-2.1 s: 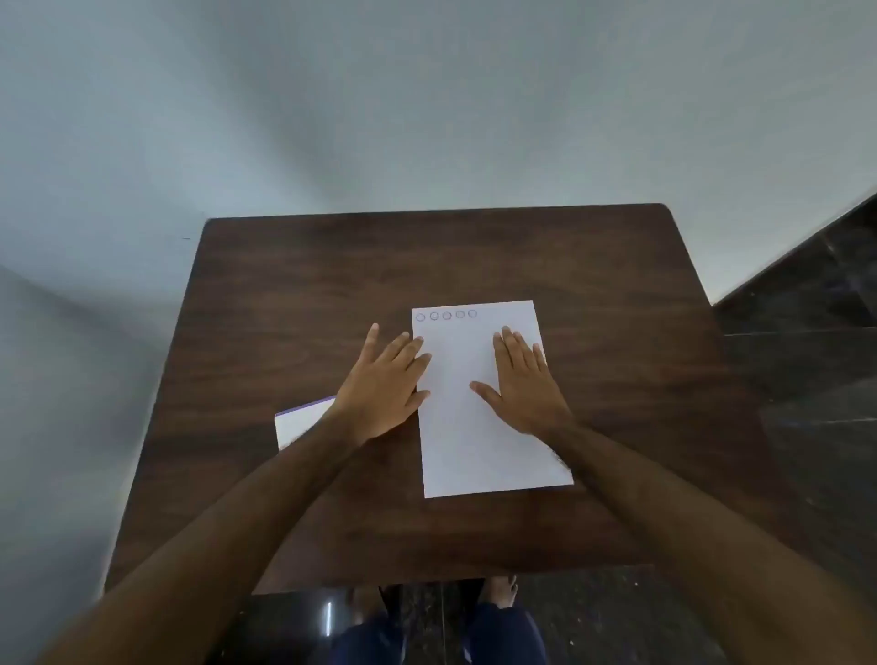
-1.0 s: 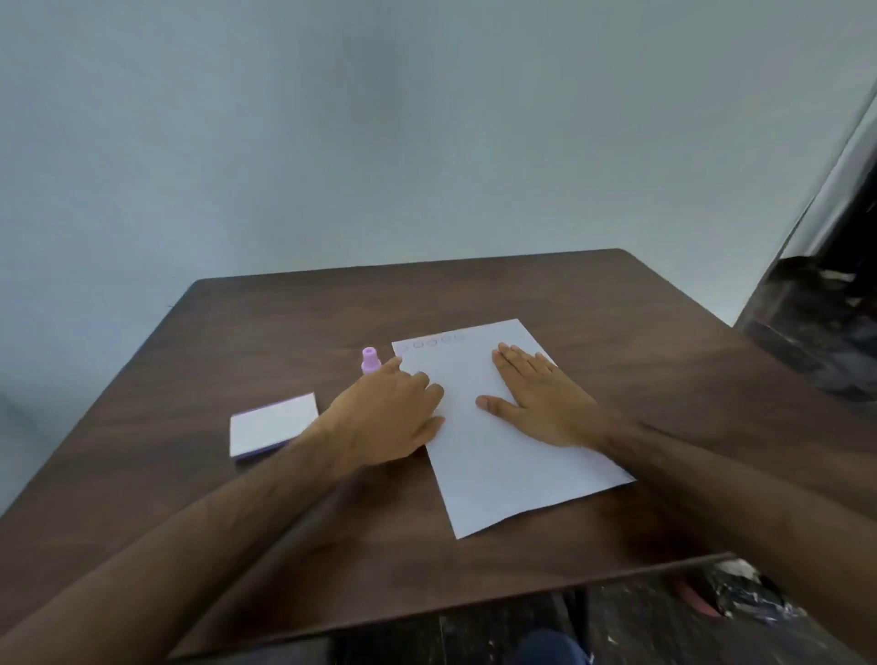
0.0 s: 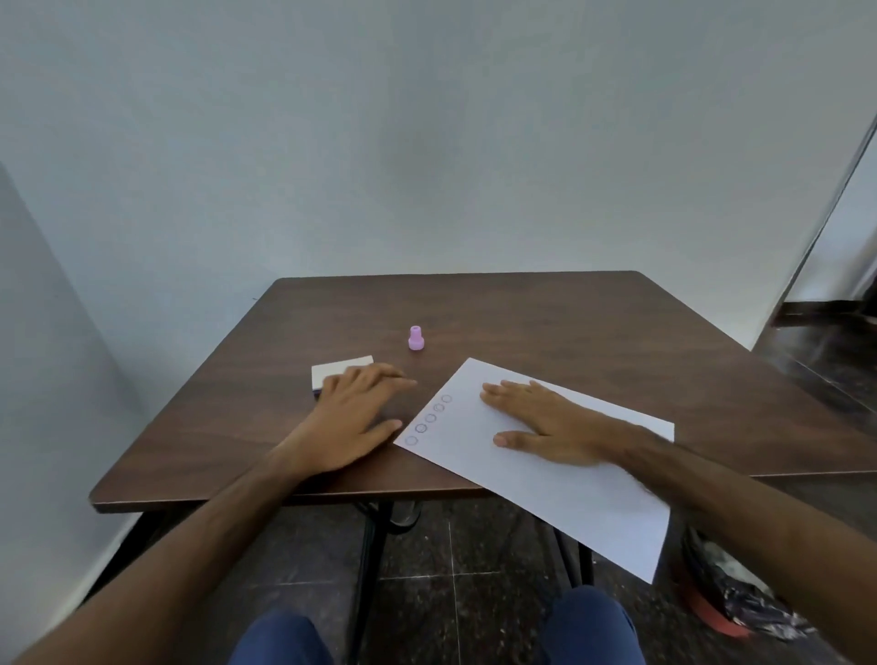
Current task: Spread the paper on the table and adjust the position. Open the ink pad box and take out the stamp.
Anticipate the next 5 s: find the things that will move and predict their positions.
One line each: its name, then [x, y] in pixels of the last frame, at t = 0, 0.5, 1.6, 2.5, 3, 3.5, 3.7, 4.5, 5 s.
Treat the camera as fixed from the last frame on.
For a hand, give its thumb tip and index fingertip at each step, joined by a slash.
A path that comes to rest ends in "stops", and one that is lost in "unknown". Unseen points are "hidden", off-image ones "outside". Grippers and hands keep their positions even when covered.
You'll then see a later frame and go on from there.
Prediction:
purple ink pad base: [343, 381] [362, 383] [378, 392] stops
white ink pad lid: [341, 373] [362, 376] [364, 350] [330, 364] stops
small pink stamp: [415, 336] [415, 336] hidden hidden [413, 335] [390, 336] [388, 343] [393, 343] [416, 318]
round pink stamp cap: [415, 347] hidden hidden hidden [413, 346] [382, 339] [380, 345] [375, 349] [385, 342]
left hand: [398, 421]/[414, 381] [360, 389]/[346, 337] [339, 352]/[347, 341] [310, 364]/[305, 353] [343, 343]/[351, 335] [367, 347]/[370, 323] [378, 353]/[381, 335] [374, 358]/[374, 344] [390, 339]/[378, 338]
right hand: [498, 434]/[484, 393] [399, 384]/[391, 350] [378, 333]/[377, 339] [357, 344]/[361, 348] [413, 336]/[417, 329] [392, 342]/[390, 333] [390, 348]/[387, 340] [397, 349]/[394, 341] [418, 323]/[414, 317]

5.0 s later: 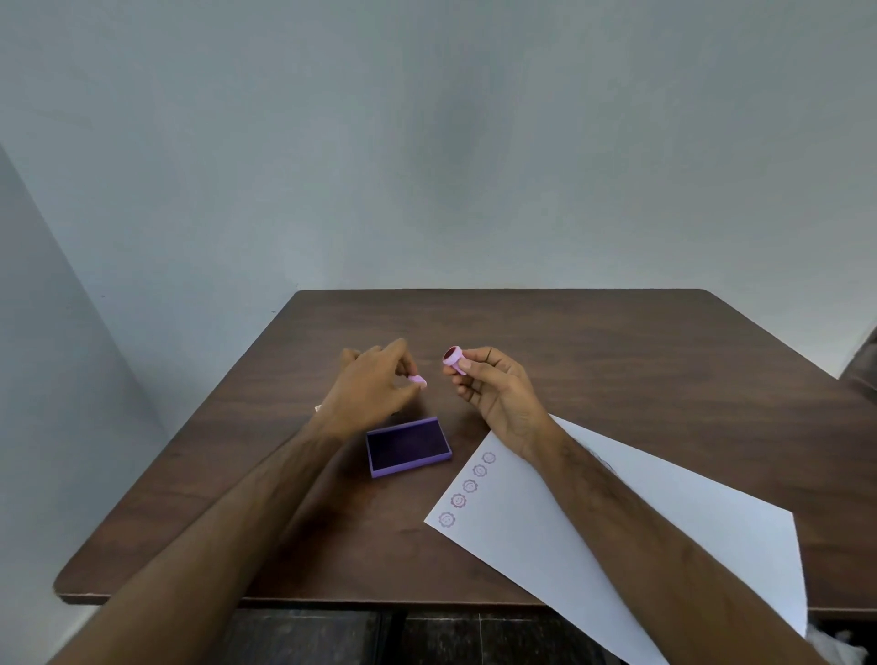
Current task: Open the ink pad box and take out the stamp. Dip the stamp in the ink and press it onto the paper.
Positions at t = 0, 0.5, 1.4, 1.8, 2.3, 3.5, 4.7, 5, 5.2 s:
small pink stamp: [456, 359] [458, 357] [429, 421] [421, 431] [421, 436] [421, 435] [423, 435] [425, 429] [443, 383]
left hand: [422, 378]/[408, 377] [428, 383]/[416, 378] [407, 465]/[396, 396] stops
right hand: [458, 364]/[453, 355] [462, 361]/[456, 352] [423, 427]/[430, 418] [416, 436]/[428, 427] [423, 432]/[425, 435] [420, 433]/[424, 434] [421, 433]/[425, 431] [421, 431]/[431, 425] [444, 380]/[439, 387]

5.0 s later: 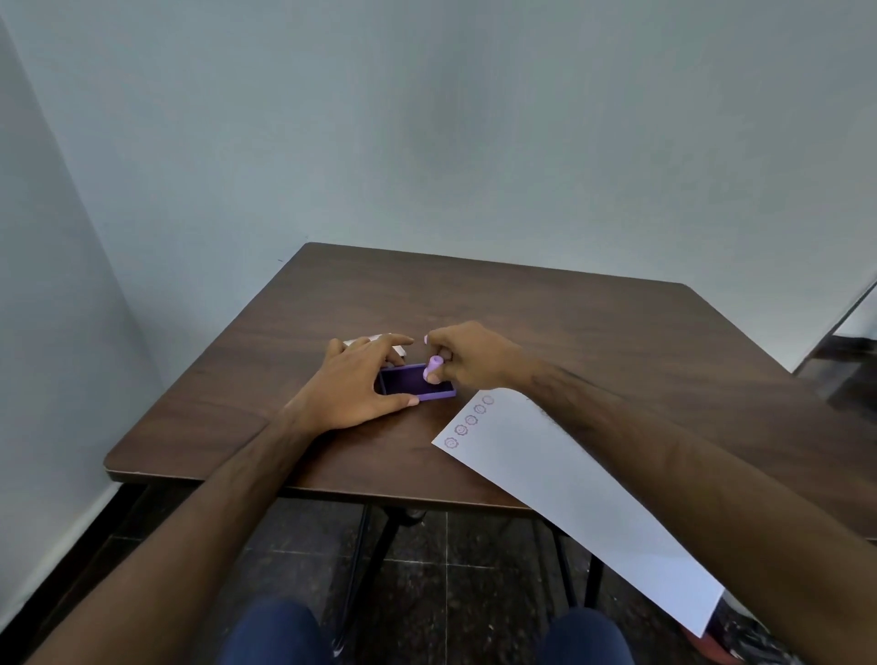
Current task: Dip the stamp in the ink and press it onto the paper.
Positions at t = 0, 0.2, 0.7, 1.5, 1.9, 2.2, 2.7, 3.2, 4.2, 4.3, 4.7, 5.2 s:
small pink stamp: [434, 369] [456, 329] [509, 332] [503, 379] [503, 380] [502, 381] [500, 383] [500, 384] [500, 384] [499, 384] [500, 385] [525, 319]
left hand: [418, 395]/[411, 340] [418, 394]/[410, 339] [456, 363]/[460, 349] [477, 388]/[485, 373] [480, 393]/[484, 374] [478, 394]/[485, 372] [479, 394]/[486, 370] [475, 388]/[485, 369] [467, 382]/[474, 380] [467, 384]/[471, 382] [463, 389]/[473, 391] [463, 384]/[478, 387]
right hand: [431, 370]/[440, 366] [458, 325]/[452, 333] [513, 330]/[503, 333] [491, 375]/[512, 377] [491, 378]/[507, 380] [492, 380]/[509, 381] [488, 384]/[508, 386] [487, 385]/[512, 386] [488, 382]/[514, 385] [489, 381]/[514, 384] [488, 384]/[512, 385] [522, 309]/[528, 326]

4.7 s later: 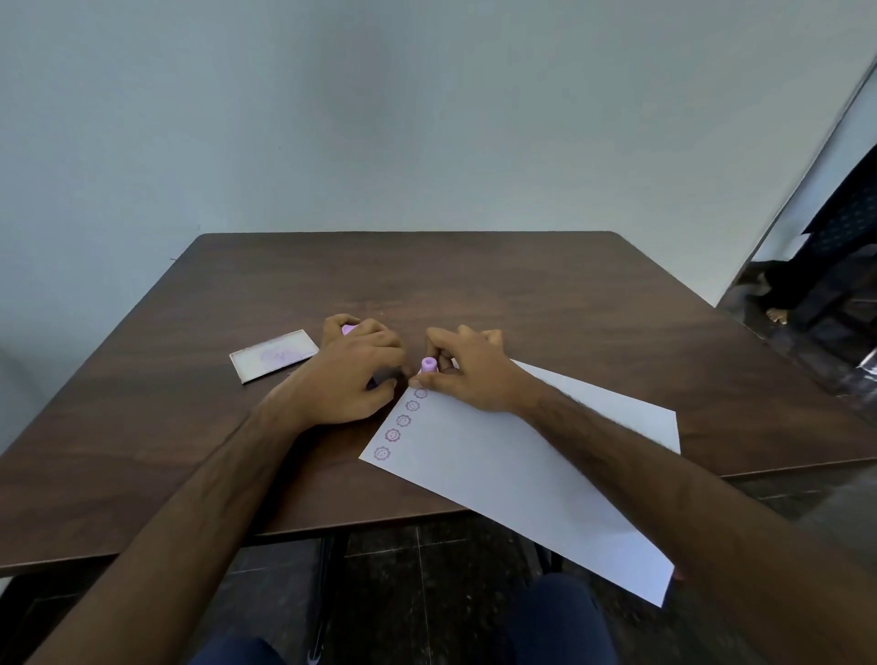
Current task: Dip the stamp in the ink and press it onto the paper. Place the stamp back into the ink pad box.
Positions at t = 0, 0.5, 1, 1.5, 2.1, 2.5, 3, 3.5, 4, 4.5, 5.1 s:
small pink stamp: [428, 369] [442, 292] [408, 283] [412, 281] [403, 280] [392, 292] [386, 298] [382, 296] [381, 294] [387, 319] [388, 316]
round pink stamp cap: [348, 329] [348, 329] [348, 329] [349, 324] [358, 291] [369, 300] [376, 301] [370, 302] [375, 305] [387, 331] [389, 330]
left hand: [387, 380]/[399, 381] [386, 375]/[404, 376] [332, 319]/[338, 307] [360, 323]/[351, 323] [366, 300]/[363, 272] [380, 312]/[374, 278] [385, 314]/[374, 275] [384, 314]/[372, 278] [384, 308]/[372, 274] [346, 303]/[355, 300] [253, 332]/[246, 321]
right hand: [414, 370]/[441, 367] [439, 282]/[447, 300] [412, 281]/[407, 288] [417, 278]/[412, 284] [410, 279]/[400, 281] [398, 290]/[392, 292] [388, 299]/[386, 300] [378, 302]/[377, 296] [382, 302]/[380, 295] [383, 319]/[389, 319] [415, 265]/[404, 282]

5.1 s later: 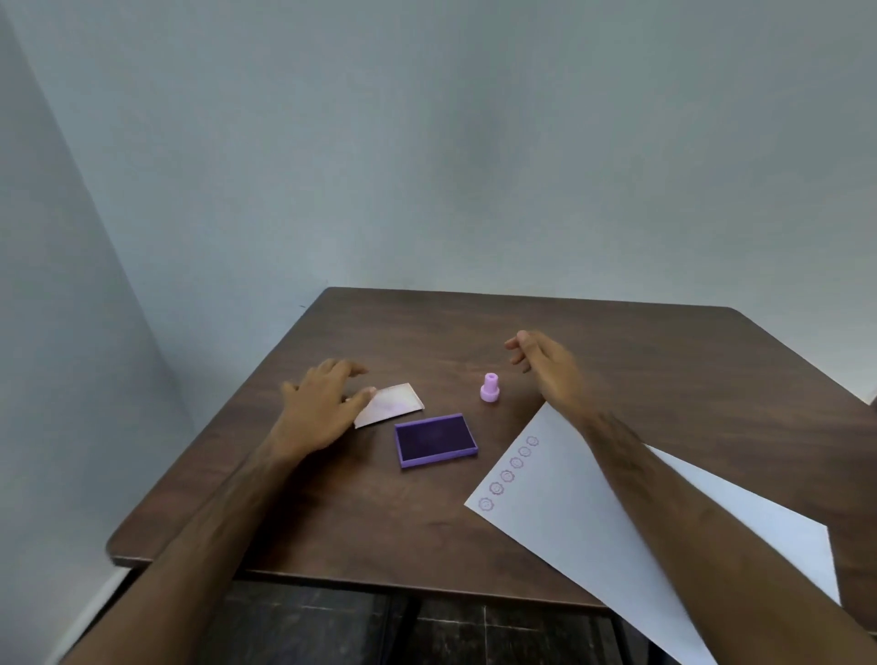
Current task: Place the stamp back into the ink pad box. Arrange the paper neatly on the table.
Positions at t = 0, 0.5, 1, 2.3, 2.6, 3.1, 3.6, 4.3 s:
purple ink pad base: [436, 440] [436, 440] [436, 440] [436, 440] [445, 445] [443, 446] [390, 430] hidden
white ink pad lid: [388, 404] [380, 408] [394, 373] [441, 417] [448, 435] [446, 441] [389, 425] [348, 414]
left hand: [369, 385]/[364, 373] [333, 406]/[336, 407] [355, 388]/[361, 367] [389, 426]/[400, 417] [392, 438]/[410, 431] [432, 462]/[415, 442] [371, 441]/[383, 414] [419, 439]/[422, 416]
right hand: [520, 335]/[507, 350] [417, 381]/[412, 374] [436, 360]/[433, 336] [482, 404]/[470, 405] [493, 429]/[471, 422] [464, 455]/[471, 438] [407, 435]/[405, 406] [557, 442]/[545, 443]

